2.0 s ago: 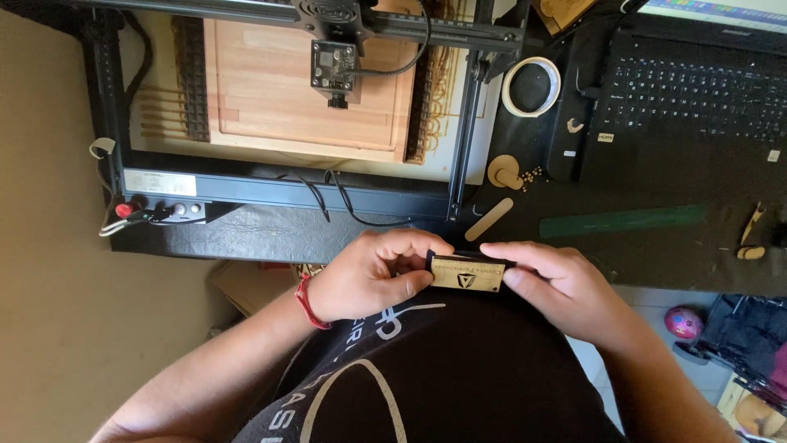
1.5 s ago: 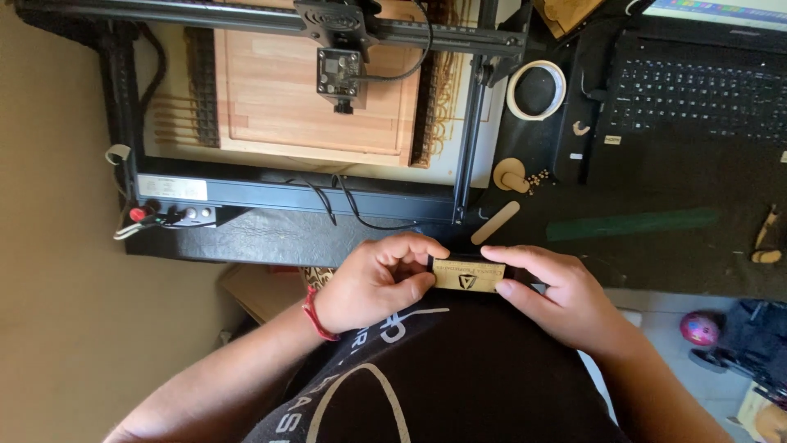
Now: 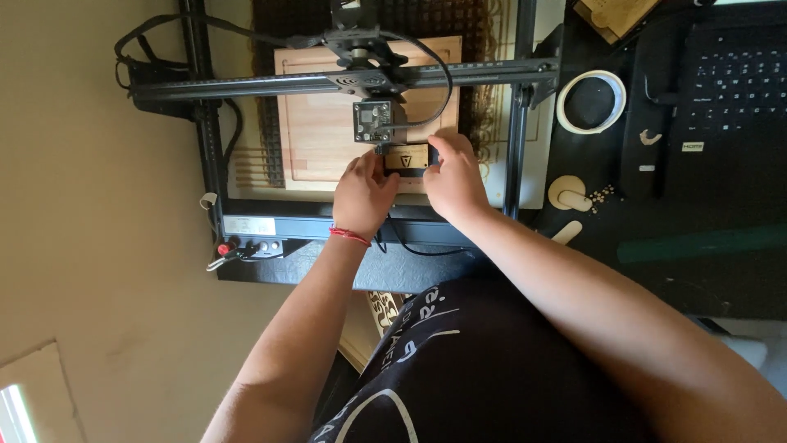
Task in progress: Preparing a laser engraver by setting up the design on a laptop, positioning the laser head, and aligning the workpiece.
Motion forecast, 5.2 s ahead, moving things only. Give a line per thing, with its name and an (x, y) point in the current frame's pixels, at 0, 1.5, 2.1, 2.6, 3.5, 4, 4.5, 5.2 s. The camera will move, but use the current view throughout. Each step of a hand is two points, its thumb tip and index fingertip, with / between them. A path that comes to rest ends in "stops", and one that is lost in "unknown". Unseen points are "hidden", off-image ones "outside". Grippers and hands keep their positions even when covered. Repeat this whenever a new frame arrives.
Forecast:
black laser head module: (378, 121) (378, 121) (378, 121) (378, 121) (378, 121) (378, 121) (388, 123) (416, 131)
left hand: (395, 177)/(380, 170) (394, 180)/(383, 168) (395, 180)/(384, 167) (395, 181)/(385, 168) (395, 182)/(382, 171) (388, 181)/(380, 171) (393, 154)/(390, 178) (424, 160)/(417, 193)
right hand: (433, 167)/(432, 140) (445, 191)/(443, 148) (430, 177)/(430, 151) (430, 177)/(429, 155) (453, 189)/(446, 143) (707, 283)/(698, 269) (695, 282)/(688, 264) (708, 281)/(694, 265)

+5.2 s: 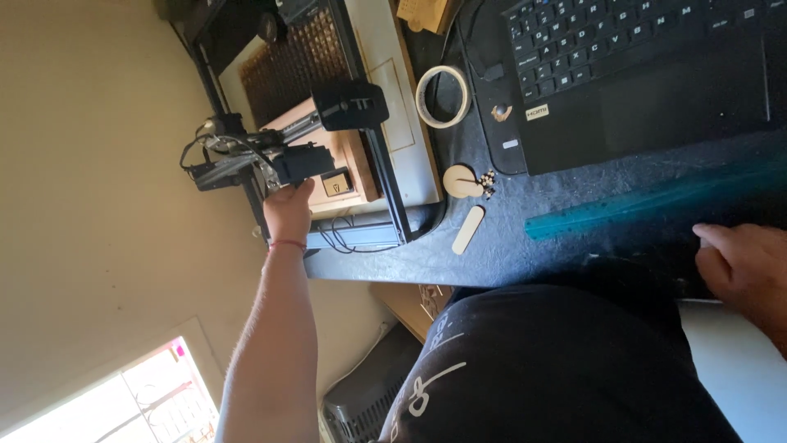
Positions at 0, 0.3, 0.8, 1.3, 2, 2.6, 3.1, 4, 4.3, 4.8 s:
black laser head module: (298, 164) (301, 163) (296, 164) (306, 183) (314, 189) stops
left hand: (309, 182)/(298, 210) (309, 184)/(311, 202) (294, 187)/(306, 204) (302, 206)/(315, 222) (310, 213)/(323, 226) (309, 213)/(325, 215) (309, 213)/(323, 215) (309, 211)/(320, 214) (313, 209)/(323, 220) (313, 210)/(331, 209)
right hand: (701, 241)/(695, 220) (699, 244)/(695, 224) (701, 242)/(693, 224) (708, 244)/(699, 224) (708, 246)/(700, 232) (710, 246)/(700, 229) (708, 250)/(699, 229) (709, 243)/(701, 224) (715, 243)/(706, 230) (717, 254)/(710, 229)

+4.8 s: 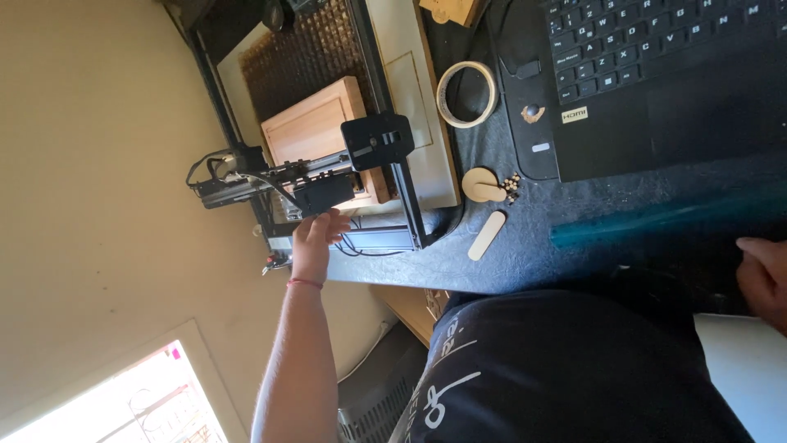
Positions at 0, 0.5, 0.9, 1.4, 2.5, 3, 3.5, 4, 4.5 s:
black laser head module: (320, 193) (321, 193) (320, 194) (323, 195) (325, 200) (329, 209) (309, 166) (299, 152) (299, 152)
left hand: (323, 216)/(340, 214) (323, 213)/(343, 224) (325, 214)/(343, 234) (328, 217)/(329, 246) (332, 221)/(335, 245) (335, 227)/(338, 256) (315, 187)/(327, 211) (354, 208)/(331, 171) (355, 208)/(349, 171)
right hand: (738, 268)/(732, 242) (742, 260)/(734, 250) (740, 266)/(731, 247) (746, 261)/(737, 245) (745, 259)/(739, 241) (747, 257)/(742, 238) (743, 251)/(736, 236) (763, 254)/(755, 234) (630, 319)/(629, 302)

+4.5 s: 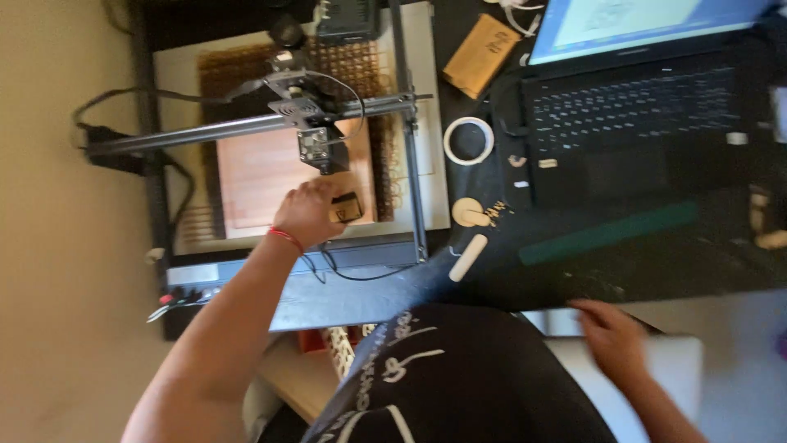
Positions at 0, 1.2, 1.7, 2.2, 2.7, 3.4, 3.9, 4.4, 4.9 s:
black spacer block with engraved wooden tag: (344, 208) (485, 276) stops
translucent green ruler: (609, 233) (609, 233) (609, 233) (630, 237) (655, 279) (468, 322) (347, 262) (340, 244) (338, 244)
left hand: (343, 226)/(337, 190) (314, 243)/(313, 229) (329, 302)/(333, 288) (388, 338)/(392, 321) (521, 360)/(521, 349) (417, 253)/(418, 253) (342, 208)/(328, 199) (343, 213)/(335, 177) (341, 219)/(338, 177)
right hand: (579, 315)/(574, 304) (500, 276)/(510, 258) (536, 251)/(548, 261) (567, 266)/(607, 249) (631, 338)/(626, 326) (515, 389)/(497, 319) (342, 369)/(334, 289) (333, 316)/(329, 287) (327, 295)/(346, 307)

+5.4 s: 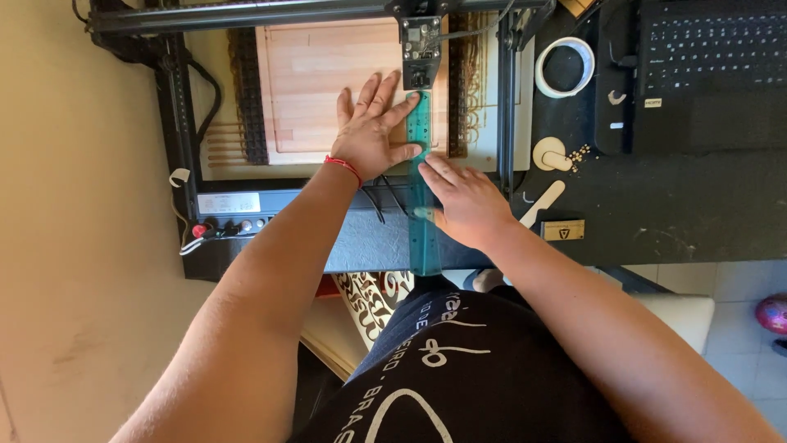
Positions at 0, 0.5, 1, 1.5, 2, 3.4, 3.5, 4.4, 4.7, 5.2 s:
translucent green ruler: (422, 183) (423, 185) (424, 187) (424, 184) (424, 185) (426, 184) (427, 185) (426, 185) (422, 189) (717, 278)
left hand: (422, 147)/(417, 96) (421, 144)/(416, 94) (419, 142)/(414, 93) (419, 141)/(415, 93) (412, 137)/(416, 93) (405, 148)/(413, 92) (402, 147)/(414, 92) (402, 144)/(414, 92) (406, 147)/(414, 89) (363, 153)/(379, 131)
right hand: (420, 209)/(423, 164) (430, 206)/(424, 163) (430, 204)/(424, 162) (434, 210)/(423, 161) (433, 211)/(422, 162) (425, 208)/(422, 161) (426, 208)/(422, 161) (425, 207)/(421, 161) (440, 207)/(415, 179) (684, 251)/(686, 237)

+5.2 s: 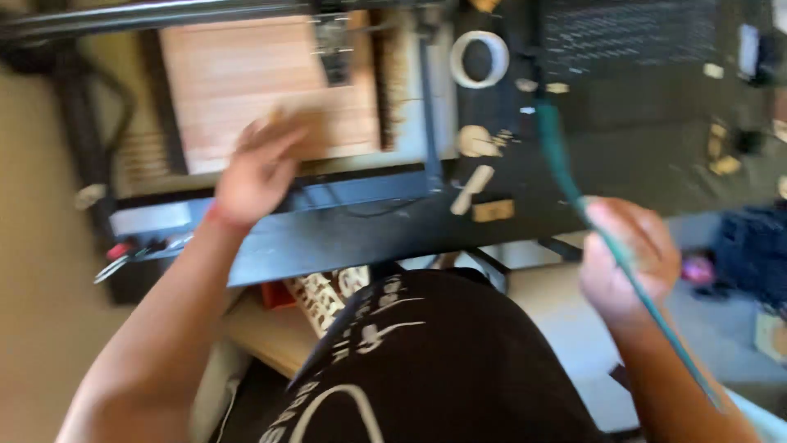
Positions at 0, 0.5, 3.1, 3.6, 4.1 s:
translucent green ruler: (609, 240) (539, 192) (358, 237) stops
dark chair with cream seat: (566, 332) (566, 332) (577, 303) hidden hidden
left hand: (293, 158)/(306, 135) (354, 298)/(374, 291) unknown
right hand: (584, 220)/(584, 207) (550, 189)/(550, 193) outside (744, 375)/(736, 349) (781, 168)/(786, 130)

